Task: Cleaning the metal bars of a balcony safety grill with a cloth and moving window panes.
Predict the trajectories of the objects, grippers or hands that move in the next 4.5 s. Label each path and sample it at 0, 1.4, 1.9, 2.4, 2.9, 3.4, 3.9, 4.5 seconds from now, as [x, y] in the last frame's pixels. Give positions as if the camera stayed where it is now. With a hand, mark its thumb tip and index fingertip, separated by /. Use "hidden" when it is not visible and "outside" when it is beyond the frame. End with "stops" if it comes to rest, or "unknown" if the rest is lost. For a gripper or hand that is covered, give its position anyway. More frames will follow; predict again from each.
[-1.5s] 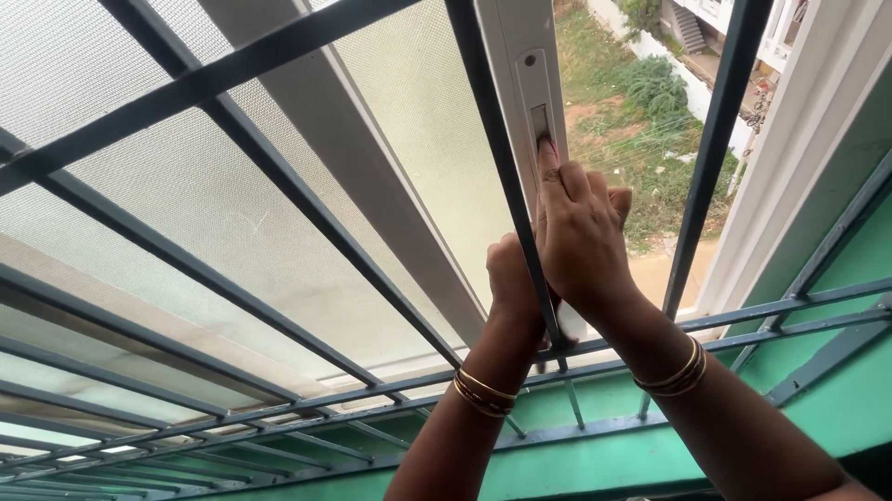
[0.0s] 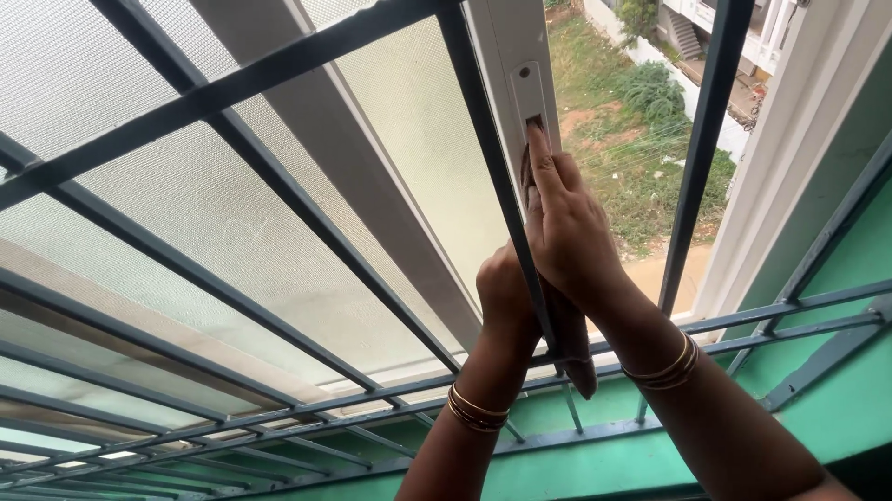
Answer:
reddish-pink cleaning cloth: [569, 334] [569, 317] [582, 315] [568, 311] [558, 287] [567, 330] stops
left hand: [568, 253]/[542, 256] [521, 215]/[501, 163] [568, 257]/[566, 258] [566, 271]/[555, 284] [559, 251]/[538, 244] [562, 298]/[557, 299] [559, 287]/[555, 289] [562, 302]/[555, 293]
right hand: [535, 195]/[538, 127] [559, 195]/[549, 167] [544, 185]/[555, 173] [534, 187]/[546, 193] [547, 212]/[556, 194] [566, 289]/[570, 276] [539, 271]/[541, 229] [542, 236]/[546, 157]

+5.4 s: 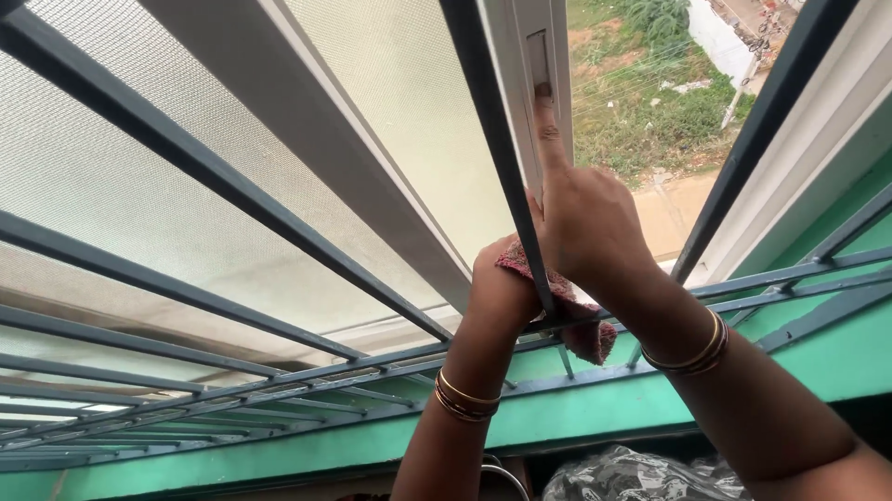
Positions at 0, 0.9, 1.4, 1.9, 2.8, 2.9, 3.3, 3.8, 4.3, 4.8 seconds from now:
reddish-pink cleaning cloth: [564, 299] [538, 151] [536, 211] [490, 173] outside outside outside outside outside [385, 201]
left hand: [559, 266]/[547, 256] [532, 203]/[515, 198] [561, 247]/[553, 245] [551, 255]/[534, 256] [535, 235]/[539, 227] [530, 240]/[537, 225] [548, 236]/[539, 242] [541, 237]/[518, 218] [529, 227]/[503, 211] [456, 233]/[403, 214]
right hand: [530, 193]/[554, 96] [538, 86]/[552, 56] [530, 129]/[530, 102] [502, 130]/[485, 108] outside outside outside outside outside [405, 172]/[390, 143]

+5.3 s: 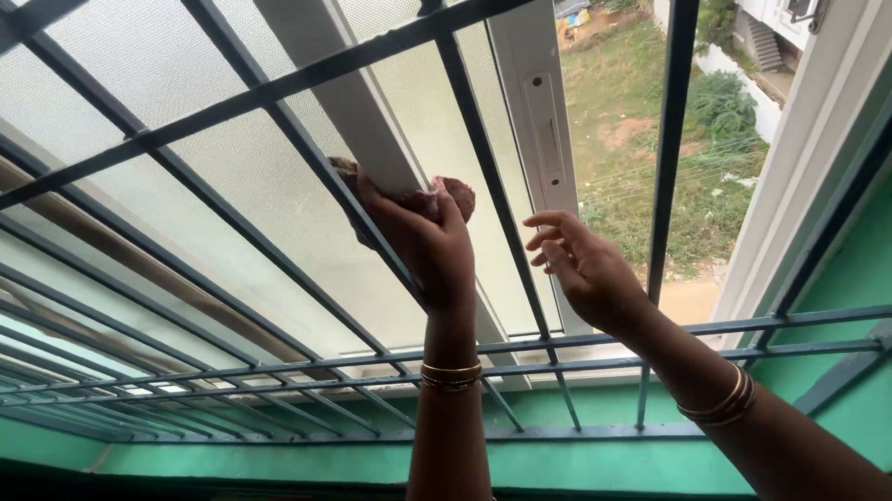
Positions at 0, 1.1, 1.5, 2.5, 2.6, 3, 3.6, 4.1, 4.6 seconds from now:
reddish-pink cleaning cloth: [418, 202] [544, 346] [631, 299] [674, 318] [675, 319] [719, 313] [597, 323] [740, 296] [674, 316]
left hand: [440, 189]/[365, 180] [582, 394]/[579, 356] [664, 349]/[646, 328] [658, 358]/[645, 336] [672, 360]/[650, 330] [714, 354]/[706, 316] [599, 352]/[580, 337] [738, 342]/[719, 311] [665, 337]/[656, 316]
right hand: [543, 248]/[529, 230] [638, 365]/[629, 347] [662, 366]/[664, 328] [702, 344]/[697, 325] [702, 351]/[700, 337] [748, 359]/[753, 336] [620, 378]/[601, 354] [735, 353]/[742, 314] [690, 344]/[682, 314]

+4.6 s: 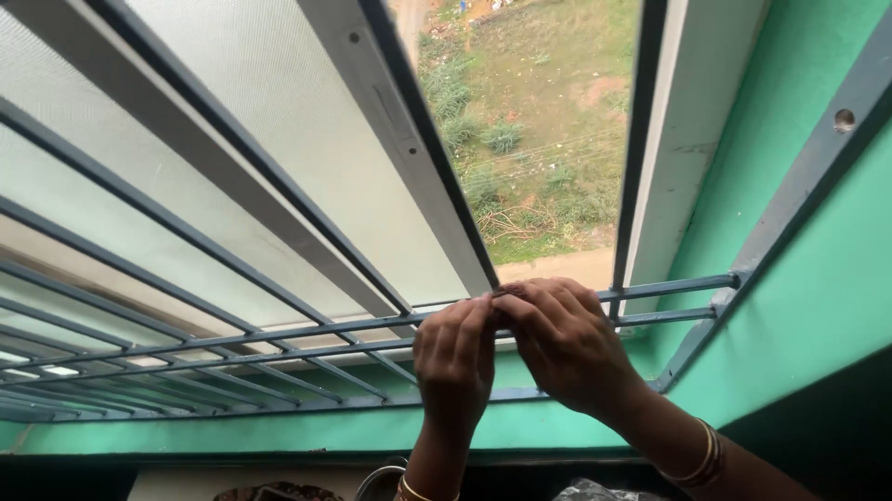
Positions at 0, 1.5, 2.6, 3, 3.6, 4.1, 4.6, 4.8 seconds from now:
reddish-pink cleaning cloth: [502, 299] [462, 330] [470, 348] [445, 319] [439, 319] [436, 320] [436, 332] [496, 337]
left hand: [497, 319]/[487, 299] [454, 358]/[435, 335] [466, 360]/[448, 353] [463, 351]/[444, 334] [478, 342]/[452, 334] [474, 343]/[449, 333] [470, 358]/[448, 348] [519, 369]/[509, 354]
right hand: [512, 327]/[503, 298] [478, 366]/[456, 354] [477, 367]/[472, 358] [456, 355]/[441, 319] [451, 346]/[451, 324] [450, 354]/[439, 329] [463, 368]/[440, 350] [521, 375]/[505, 360]

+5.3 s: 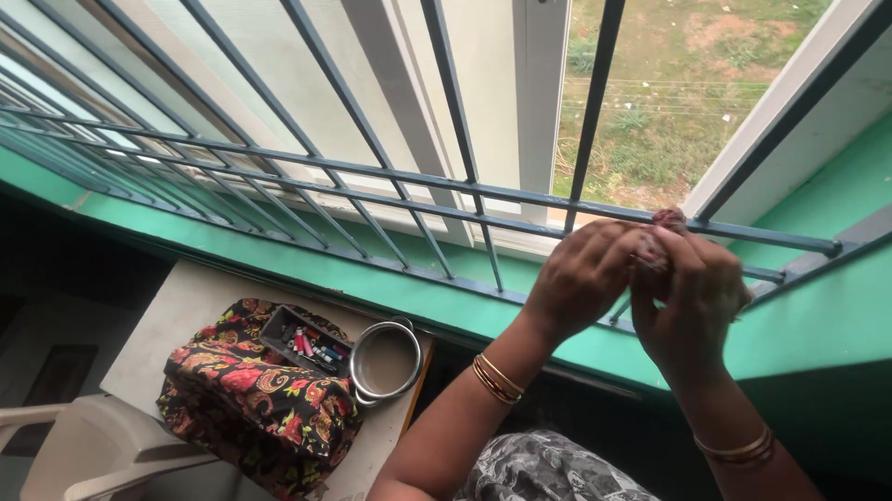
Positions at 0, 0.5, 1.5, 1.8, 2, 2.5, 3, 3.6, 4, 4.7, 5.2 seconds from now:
reddish-pink cleaning cloth: [655, 250] [516, 281] [487, 280] [517, 299] [548, 307] [554, 263] [554, 305] [613, 318] [648, 277] [569, 331] [473, 301]
left hand: [633, 265]/[637, 230] [495, 284]/[504, 278] [487, 292]/[479, 282] [522, 323]/[512, 307] [539, 304]/[534, 297] [550, 252]/[551, 245] [551, 309]/[548, 298] [604, 301]/[599, 296] [634, 275]/[648, 259] [545, 350]/[540, 342] [468, 322]/[456, 293]
right hand: [637, 261]/[664, 236] [523, 284]/[521, 258] [492, 287]/[487, 267] [519, 311]/[513, 296] [549, 308]/[551, 291] [554, 268]/[558, 251] [558, 308]/[557, 300] [617, 319]/[629, 310] [645, 279]/[657, 276] [563, 352]/[562, 333] [481, 331]/[473, 304]

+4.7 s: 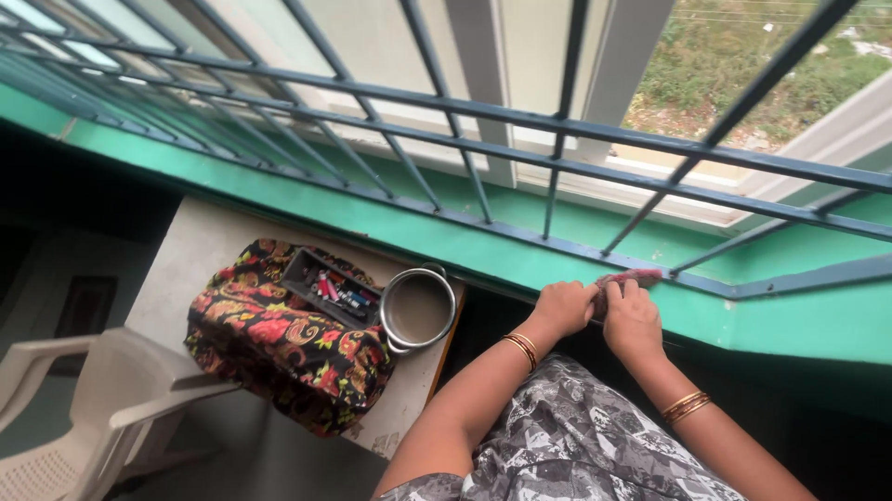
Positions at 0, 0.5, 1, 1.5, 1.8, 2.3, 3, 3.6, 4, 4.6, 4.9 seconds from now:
reddish-pink cleaning cloth: [620, 285] [515, 252] [445, 234] [513, 244] [522, 245] [526, 242] [508, 223] [467, 146] [471, 151] [554, 184] [553, 223]
frosted sliding pane with latch: [541, 63] [541, 63] [541, 63] [541, 63] [563, 25] [578, 6] outside outside outside hidden hidden
sliding mesh window pane: [355, 49] [355, 49] [355, 49] [355, 49] [355, 49] [355, 49] [355, 49] outside [344, 3] outside outside
left hand: [591, 305]/[585, 296] [508, 275]/[495, 242] [447, 254]/[439, 234] [514, 275]/[506, 242] [521, 262]/[515, 239] [529, 264]/[521, 239] [500, 227]/[503, 220] [529, 133]/[467, 144] [530, 150]/[488, 142] [538, 165]/[549, 162] [556, 232]/[568, 230]
right hand: [612, 308]/[612, 288] [523, 286]/[515, 256] [467, 273]/[446, 249] [563, 223]/[566, 209] [570, 151]/[553, 117] [603, 143]/[571, 112] [555, 222]/[569, 191] [657, 159]/[680, 148] [693, 142]/[690, 138] [676, 111]/[684, 117] [796, 82]/[855, 45]

